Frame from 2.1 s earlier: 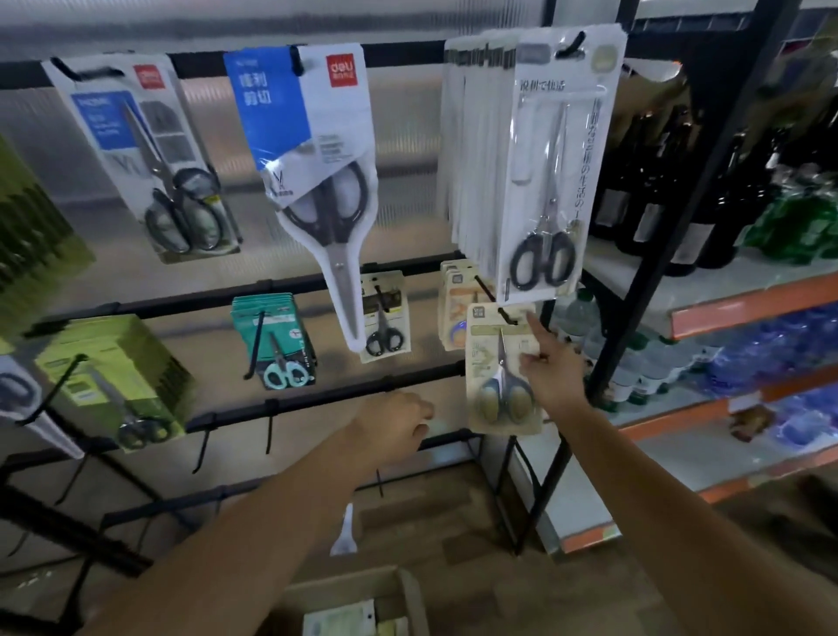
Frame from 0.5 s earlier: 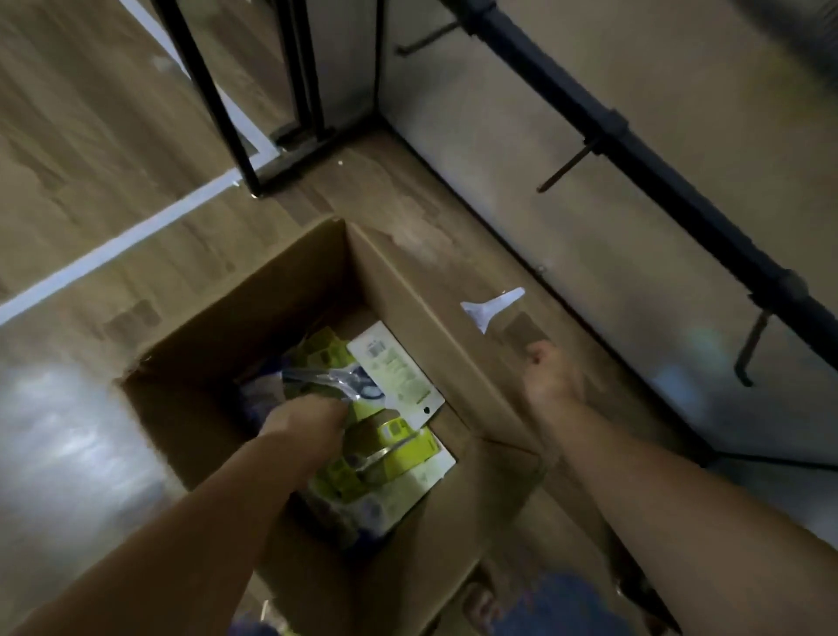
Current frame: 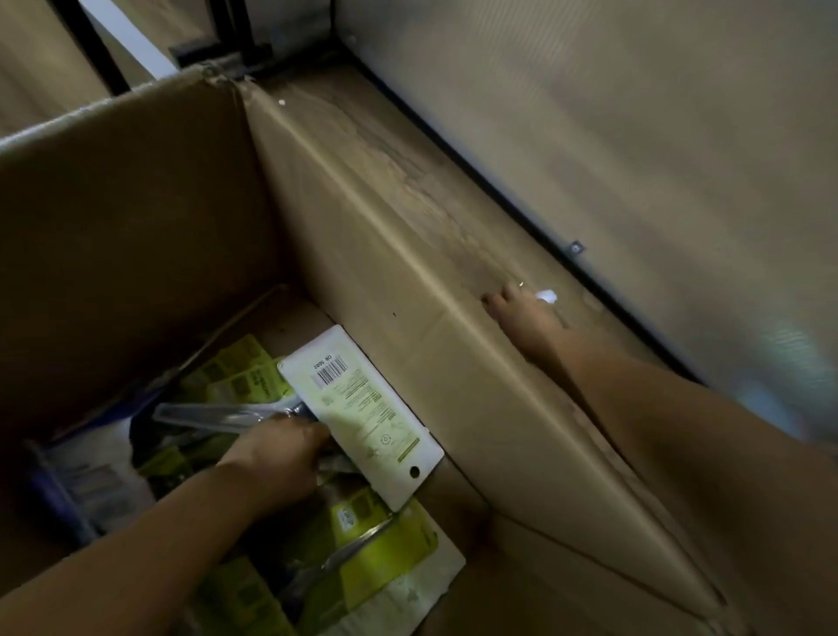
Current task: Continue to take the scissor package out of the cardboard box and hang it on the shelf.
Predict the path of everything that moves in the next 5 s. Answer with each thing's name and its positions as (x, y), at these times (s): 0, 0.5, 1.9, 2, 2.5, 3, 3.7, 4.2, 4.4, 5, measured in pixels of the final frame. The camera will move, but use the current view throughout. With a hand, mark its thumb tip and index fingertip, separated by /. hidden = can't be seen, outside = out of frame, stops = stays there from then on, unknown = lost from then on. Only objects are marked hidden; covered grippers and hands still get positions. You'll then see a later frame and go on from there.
red scissors in blue-topped package: (540, 298) (491, 287) (183, 442) (178, 443) (174, 463) (94, 446) (116, 425) outside hidden hidden
green scissor package: (363, 413) (363, 413) (322, 364) (316, 360) (308, 347) (301, 354) (337, 367) (274, 469) (123, 607) hidden
left hand: (332, 451)/(349, 425) (325, 431)/(322, 421) (175, 397)/(180, 389) (178, 396)/(181, 391) (174, 403)/(181, 407) (84, 403)/(99, 402) (101, 369)/(114, 373) outside unknown
right hand: (498, 313)/(496, 298) (542, 325)/(544, 322) (353, 446)/(324, 362) (344, 434)/(296, 362) (298, 387)/(273, 354) (317, 430)/(273, 371) (284, 406)/(245, 372) (330, 529)/(300, 419) unknown

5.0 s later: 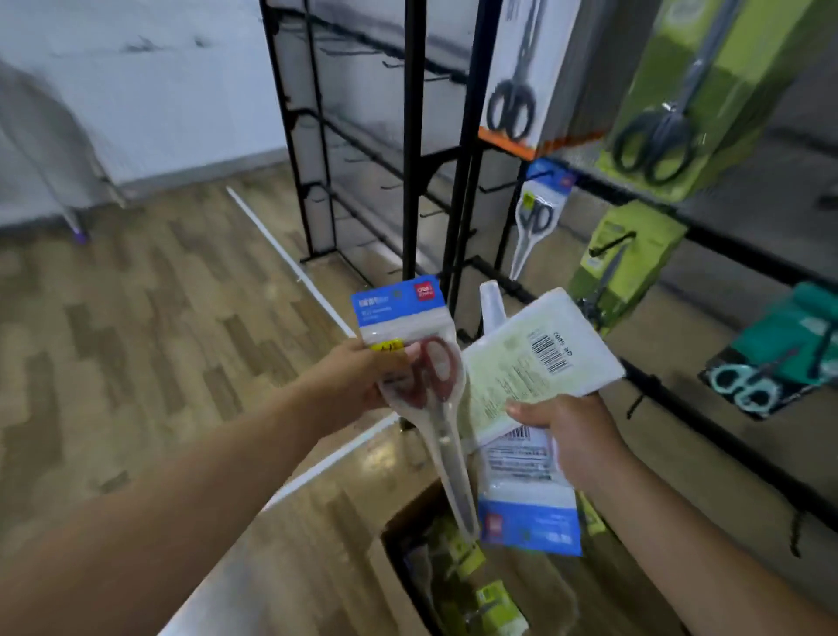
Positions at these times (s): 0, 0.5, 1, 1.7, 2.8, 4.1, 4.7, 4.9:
red scissors in blue-topped package: (422, 387) (469, 291) (518, 251) (541, 251) (564, 98) (416, 265) (449, 261) (461, 265)
gray scissors in blue-topped package: (524, 472) (585, 418) (628, 315) (604, 304) (650, 321) (442, 288) (475, 292) (492, 293)
green scissor package: (537, 365) (669, 270) outside (827, 99) (576, 230) (520, 297) (551, 309) (565, 315)
green scissor package: (592, 514) (605, 513) (619, 391) hidden (520, 103) (388, 185) (451, 197) (452, 206)
left hand: (422, 356)/(427, 345) (474, 249)/(479, 240) (548, 143)/(594, 149) (558, 104)/(586, 118) (560, 109)/(579, 95) (415, 210)/(420, 196) (469, 222)/(475, 211) (475, 224)/(483, 216)
right hand: (499, 411)/(507, 374) (596, 306)/(622, 259) (772, 136)/(826, 52) (766, 85)/(754, 91) (691, 230)/(611, 95) (539, 296)/(558, 222) (562, 315)/(609, 255) (578, 322)/(626, 255)

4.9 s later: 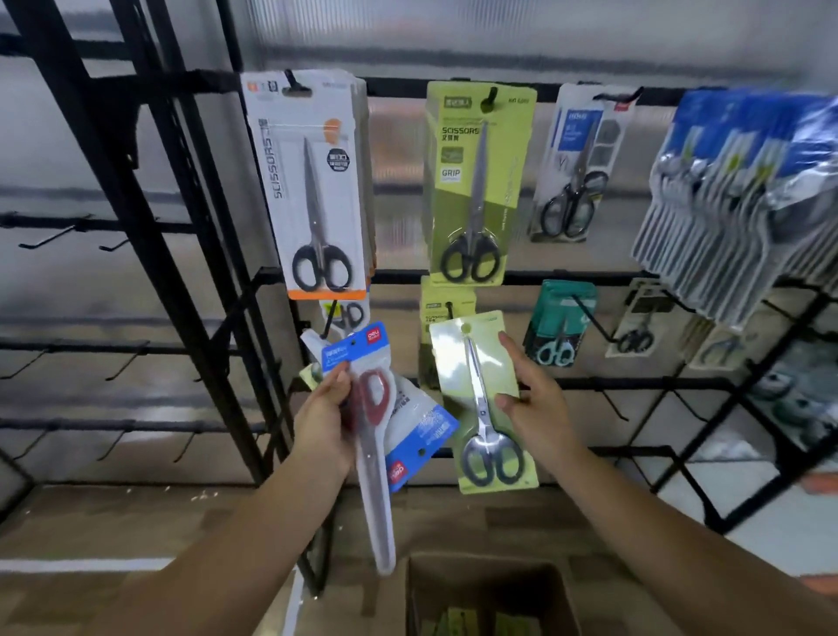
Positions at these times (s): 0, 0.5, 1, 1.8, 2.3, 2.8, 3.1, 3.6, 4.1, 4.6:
red scissors in blue-topped package: (371, 426) (370, 447) (376, 465) (254, 475) (256, 452) (250, 410) (253, 393) (250, 339) stops
gray scissors in blue-topped package: (415, 428) (414, 446) (425, 465) (304, 502) (268, 477) (263, 465) (267, 463) (275, 472) (284, 378) (238, 411)
green scissor package: (482, 401) (465, 404) (441, 354) stops
green scissor package: (312, 376) (317, 385) (325, 394) (269, 404) (207, 417) (203, 406) (204, 403) (223, 407) (231, 486) (230, 479)
left hand: (348, 378)/(353, 367) (357, 384)/(359, 378) (364, 402)/(372, 387) (299, 428)/(287, 398) (237, 447)/(219, 408) (233, 434)/(215, 401) (235, 429)/(215, 398) (249, 439)/(236, 402) (210, 436)/(218, 424) (166, 386)/(231, 407)
right hand: (499, 402)/(496, 336) (483, 398)/(486, 344) (397, 375)/(409, 376) (356, 383)/(354, 373) (352, 368)/(359, 313) (337, 346)/(343, 316) (342, 346)/(346, 322) (297, 388)/(319, 379) (286, 360)/(289, 347) (234, 418)/(216, 420)

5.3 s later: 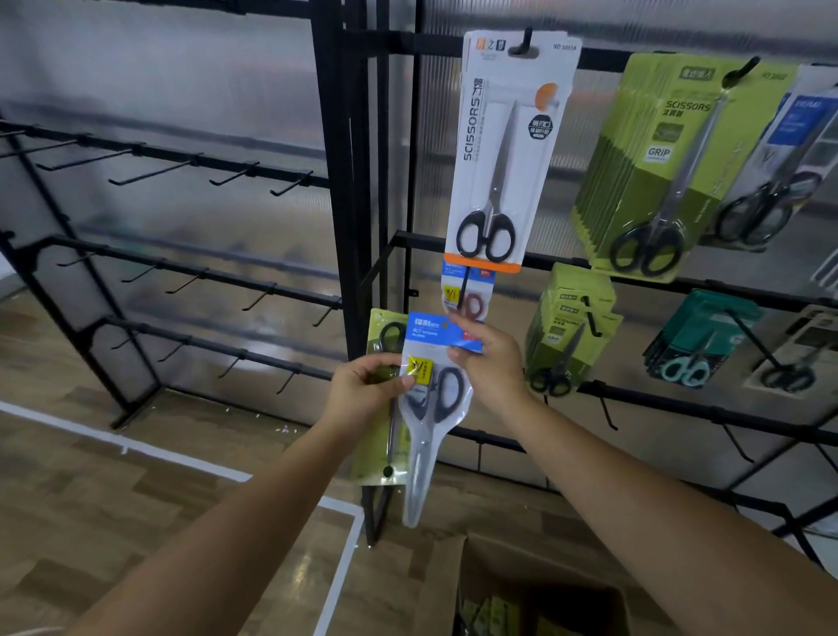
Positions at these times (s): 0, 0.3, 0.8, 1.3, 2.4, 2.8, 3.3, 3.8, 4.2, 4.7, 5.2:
gray scissors in blue-topped package: (432, 400) (459, 346) (458, 322) (462, 300) stops
green scissor package: (384, 404) (393, 393) (399, 386) (468, 393) (591, 388) (587, 337) stops
green scissor package: hidden hidden hidden hidden outside outside outside outside outside outside (597, 608)
green scissor package: hidden hidden hidden hidden hidden hidden outside outside outside (564, 625) (557, 568)
green scissor package: hidden hidden hidden hidden (507, 634) (507, 634) (507, 634) (507, 634) (507, 634) outside (554, 592)
green scissor package: hidden hidden hidden hidden hidden hidden hidden (517, 619) (517, 619) (522, 624) outside
left hand: (408, 380)/(409, 363) (391, 371)/(397, 345) (399, 365)/(409, 337) (449, 391)/(470, 394) (519, 380)/(539, 360) (552, 387)/(558, 372) (559, 509)/(552, 499) outside (496, 630)/(472, 602) outside/(491, 630) (537, 611)/(540, 591)
right hand: (449, 351)/(450, 315) (466, 334)/(471, 300) (467, 313)/(482, 271) (490, 396)/(496, 366) (607, 430)/(617, 440) (632, 388)/(632, 370) (648, 532)/(632, 518) outside outside outside (583, 610)/(597, 596)

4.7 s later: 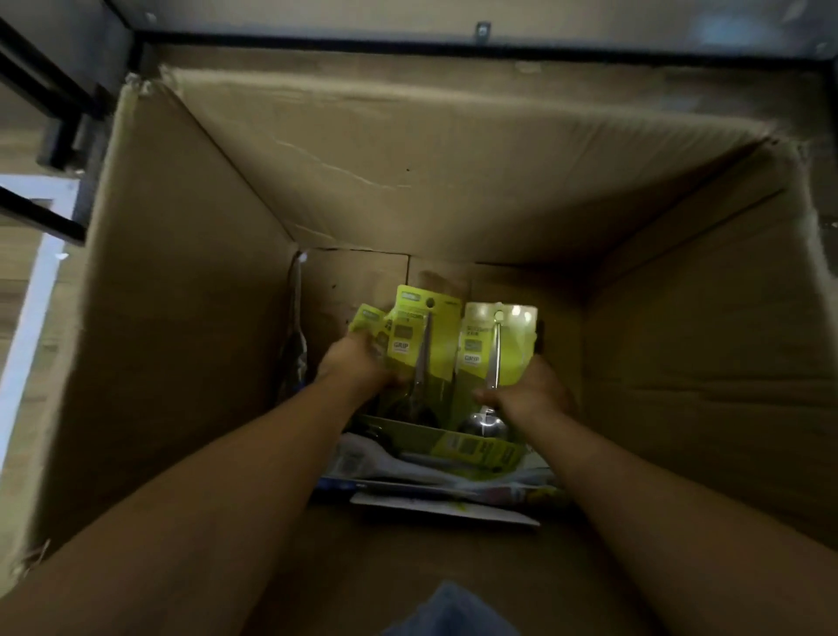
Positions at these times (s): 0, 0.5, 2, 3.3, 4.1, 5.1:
green scissor package: (550, 304) outside hidden hidden hidden hidden

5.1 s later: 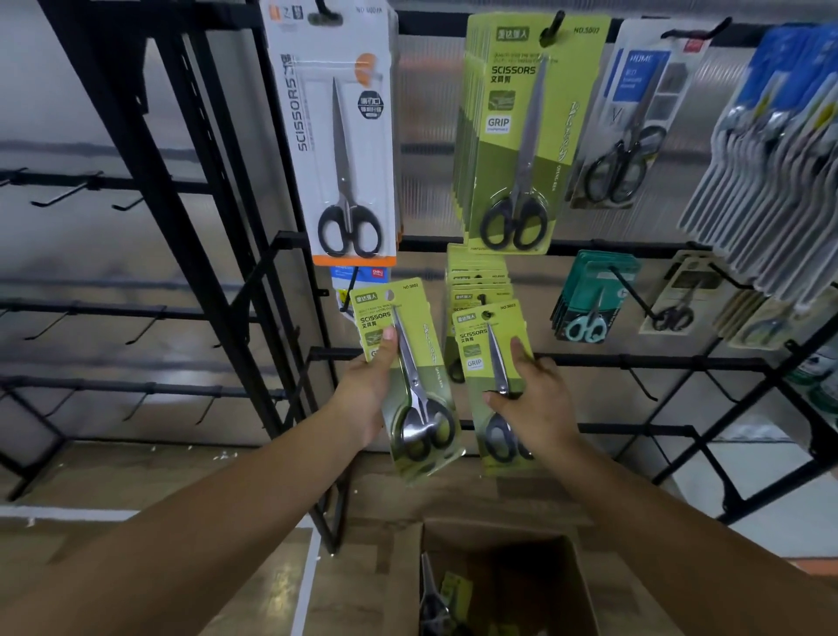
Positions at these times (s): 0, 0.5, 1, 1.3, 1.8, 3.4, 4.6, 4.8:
green scissor package: (499, 383) (479, 348) hidden hidden hidden hidden hidden hidden
green scissor package: (407, 370) (418, 380) (472, 383) (497, 389) (489, 318) hidden hidden hidden
green scissor package: (426, 467) (436, 481) (422, 418) (401, 401) (427, 391) hidden hidden hidden
bunch of cream and blue scissor packages: hidden hidden hidden hidden hidden outside (506, 611) (534, 555)
bunch of blue-topped red scissor packages: hidden hidden hidden hidden hidden outside outside (625, 616)
left hand: (392, 322)/(383, 352) (403, 329)/(412, 347) (421, 384)/(434, 371) (394, 383)/(399, 366) (421, 372)/(424, 354) (464, 620)/(459, 619) (497, 620)/(491, 591) (528, 584)/(516, 561)
right hand: (483, 388)/(516, 330) (442, 349)/(485, 318) (485, 367)/(511, 312) (510, 372)/(520, 331) (437, 391)/(465, 306) outside (583, 623)/(584, 609) (627, 612)/(629, 598)

